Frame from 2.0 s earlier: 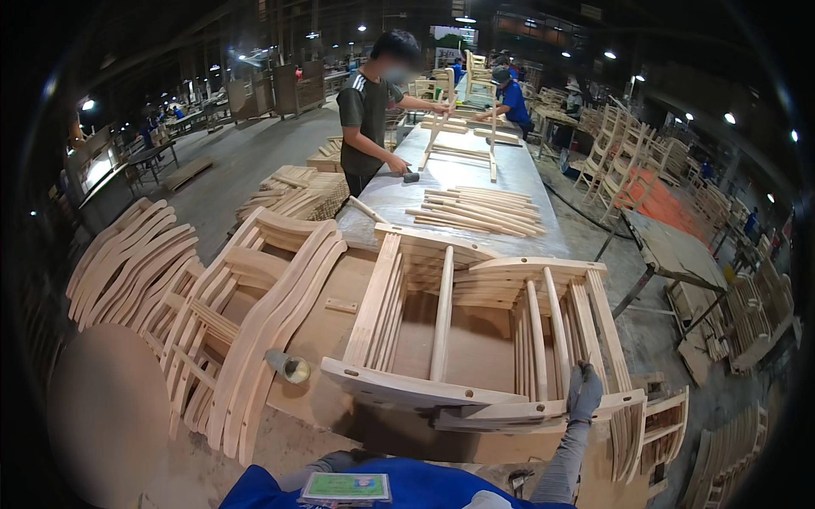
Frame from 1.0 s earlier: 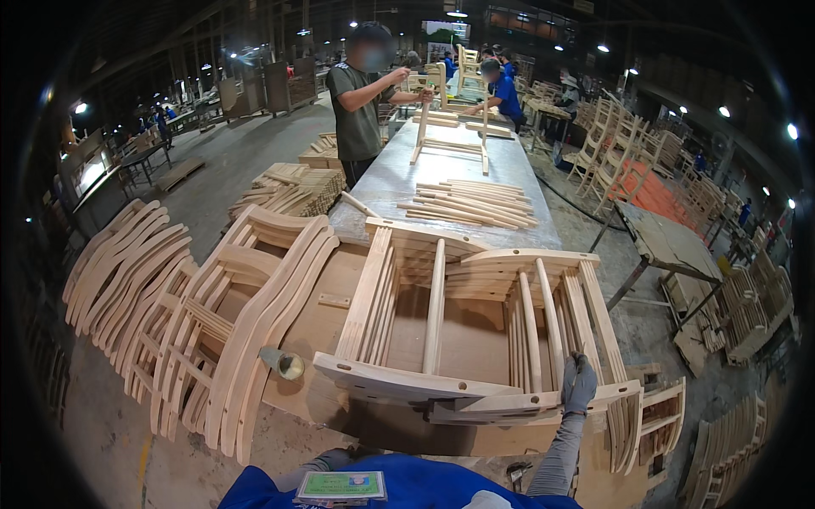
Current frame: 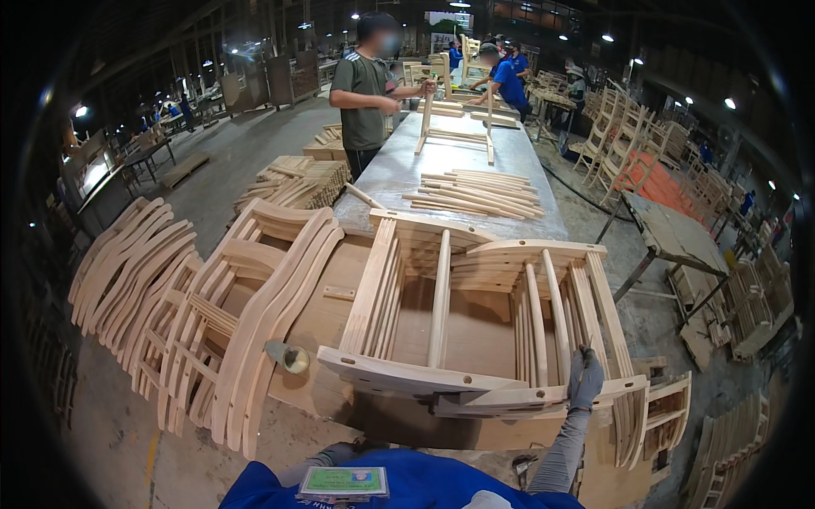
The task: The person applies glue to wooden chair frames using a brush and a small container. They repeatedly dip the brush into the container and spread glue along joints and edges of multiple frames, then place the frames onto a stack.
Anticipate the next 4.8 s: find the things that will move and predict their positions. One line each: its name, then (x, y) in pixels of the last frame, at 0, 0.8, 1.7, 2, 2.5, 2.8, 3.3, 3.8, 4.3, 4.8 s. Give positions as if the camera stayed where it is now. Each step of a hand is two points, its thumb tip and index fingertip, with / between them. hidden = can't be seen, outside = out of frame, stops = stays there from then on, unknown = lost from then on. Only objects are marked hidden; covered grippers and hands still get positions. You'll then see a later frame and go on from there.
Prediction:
left hand: (373, 462)/(367, 442) (372, 463)/(366, 441) (371, 441)/(352, 408) (370, 438)/(356, 402) (369, 436)/(364, 402) (372, 434)/(365, 401) (368, 435)/(363, 402) (368, 419)/(363, 400) (370, 425)/(368, 401) (365, 421)/(360, 400)

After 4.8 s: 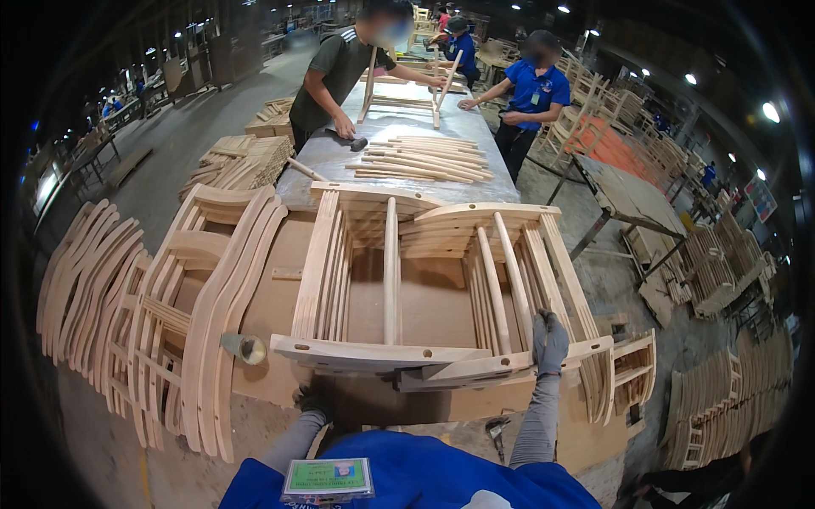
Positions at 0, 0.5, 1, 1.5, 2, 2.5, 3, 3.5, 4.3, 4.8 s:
left hand: (333, 405)/(324, 384) (333, 404)/(319, 383) (335, 405)/(321, 383) (336, 401)/(321, 380) (334, 402)/(320, 379) (332, 403)/(321, 382) (321, 399)/(319, 386) (252, 378)/(253, 378) (247, 383)/(254, 388) (223, 444)/(230, 442)
right hand: (540, 316)/(544, 313) (541, 317)/(545, 313) (542, 317)/(545, 312) (542, 318)/(544, 312) (541, 317)/(544, 312) (543, 317)/(546, 312) (549, 315)/(549, 311) (551, 312)/(553, 308) (338, 387)/(334, 378) (299, 361)/(292, 364)

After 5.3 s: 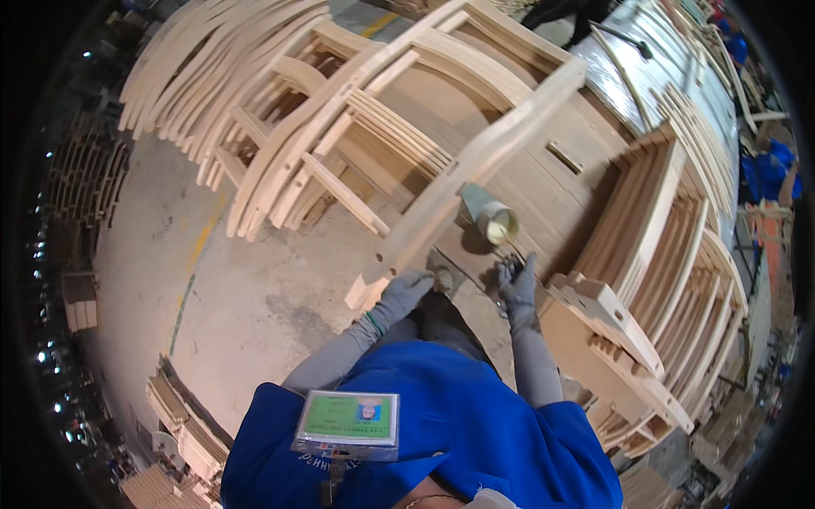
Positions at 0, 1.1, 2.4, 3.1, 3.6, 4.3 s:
thin glue brush: (514, 249) (462, 272) hidden hidden hidden hidden
wooden chair back frame: (400, 132) (370, 134) (389, 125) stops
wooden chair back frame: (194, 45) (194, 45) (194, 45) (199, 35) (219, 44) (216, 56)
left hand: (428, 284)/(432, 278) (288, 364)/(290, 361) (126, 132)/(115, 127) (141, 113)/(139, 103) (134, 107)/(137, 99) (139, 126)/(143, 124)
right hand: (535, 253)/(513, 255) (368, 253)/(371, 235) (186, 145)/(187, 142) (140, 79)/(157, 73) (156, 117)/(176, 106) (181, 110)/(205, 111)

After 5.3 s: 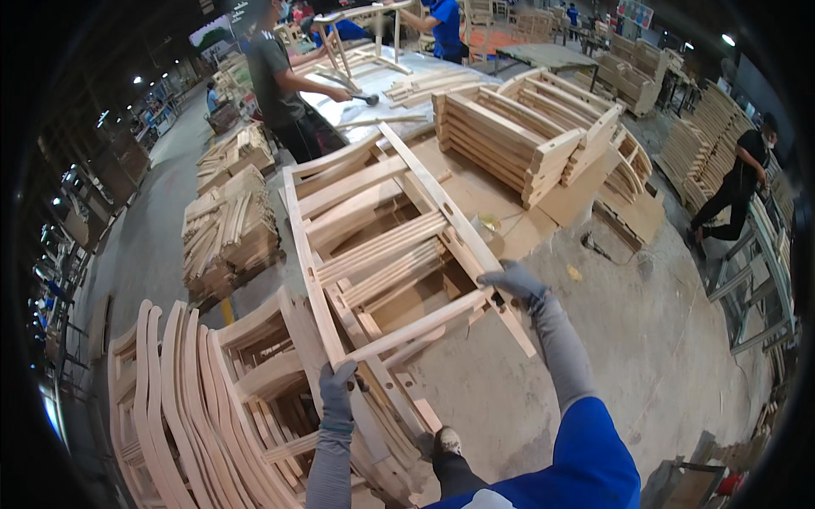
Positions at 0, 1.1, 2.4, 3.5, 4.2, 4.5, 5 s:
wooden chair back frame: (382, 248) (378, 269) (399, 262) (399, 262) (399, 262) hidden hidden
wooden chair back frame: (131, 401) (131, 401) (117, 465) (186, 443) (355, 262) (351, 288) (272, 405)
left hand: (352, 359)/(351, 360) outside outside outside (372, 374)/(366, 363) (348, 397)/(321, 382) outside
right hand: (481, 277)/(490, 269) (376, 429)/(380, 415) (202, 484)/(203, 467) (359, 419)/(365, 402) (487, 272)/(493, 263) (430, 322)/(431, 307) (328, 454)/(328, 444)

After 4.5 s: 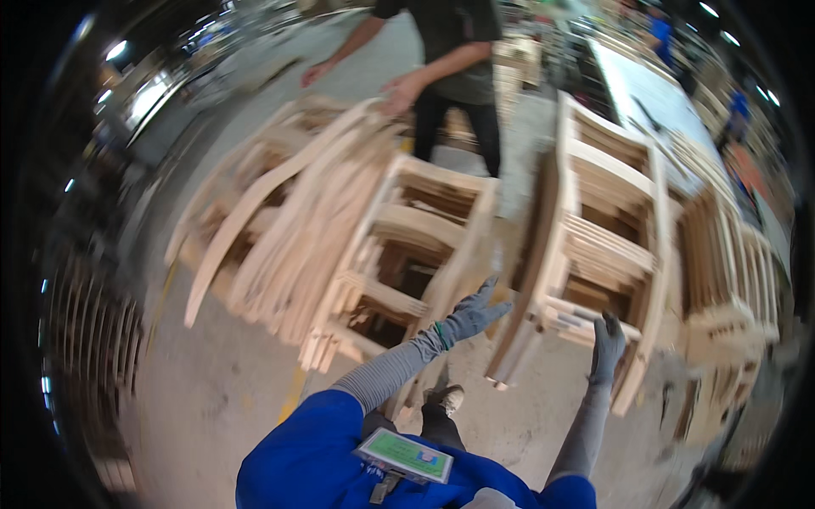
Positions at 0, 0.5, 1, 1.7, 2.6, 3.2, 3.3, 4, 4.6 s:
wooden chair back frame: (609, 247) (510, 263) (510, 263) (510, 263) hidden hidden hidden hidden hidden
wooden chair back frame: hidden (243, 208) (245, 190) (256, 195) (280, 244) (523, 472) (559, 478) (632, 357) (658, 234)
left hand: (502, 307)/(488, 275) (201, 292)/(177, 274) (246, 287)/(232, 262) (243, 348)/(233, 336) (232, 378)/(232, 371) (248, 313)/(241, 275) (359, 361)/(369, 317) (586, 387)/(574, 349) (608, 274)/(602, 251)
right hand: (599, 319)/(605, 311) (430, 327)/(435, 320) (288, 330)/(295, 323) (270, 242)/(276, 227) (244, 267)/(275, 244) (564, 500)/(557, 468) (609, 494)/(600, 465) (668, 365)/(658, 356) (672, 235)/(667, 234)

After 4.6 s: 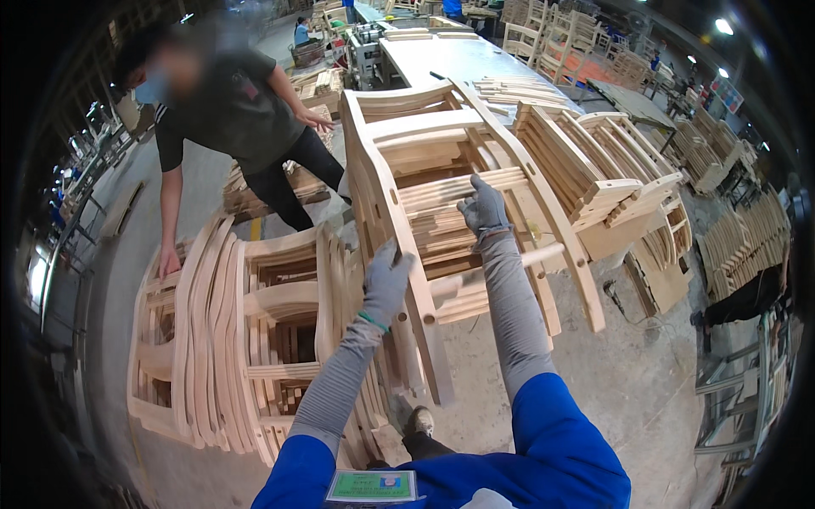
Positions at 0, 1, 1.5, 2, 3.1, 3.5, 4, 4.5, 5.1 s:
small glue container: hidden hidden hidden hidden (512, 235) (512, 235) (512, 235) (528, 249) (649, 223)
thin glue brush: hidden hidden hidden hidden (568, 232) (568, 232) (568, 232) (576, 233) (681, 195)
left hand: (413, 260)/(402, 243) (342, 462)/(335, 445) (317, 495)/(313, 479) (353, 501)/(346, 484) (597, 330)/(585, 314) (595, 270)/(582, 263) (516, 256)/(503, 260) (510, 255)/(508, 250) (633, 230)/(626, 214)
right hand: (468, 184)/(466, 186) (410, 380)/(429, 353) (393, 465)/(401, 449) (418, 469)/(423, 454) (615, 380)/(614, 373) (632, 314)/(627, 311) (559, 243)/(548, 254) (553, 252)/(551, 254) (659, 205)/(657, 202)

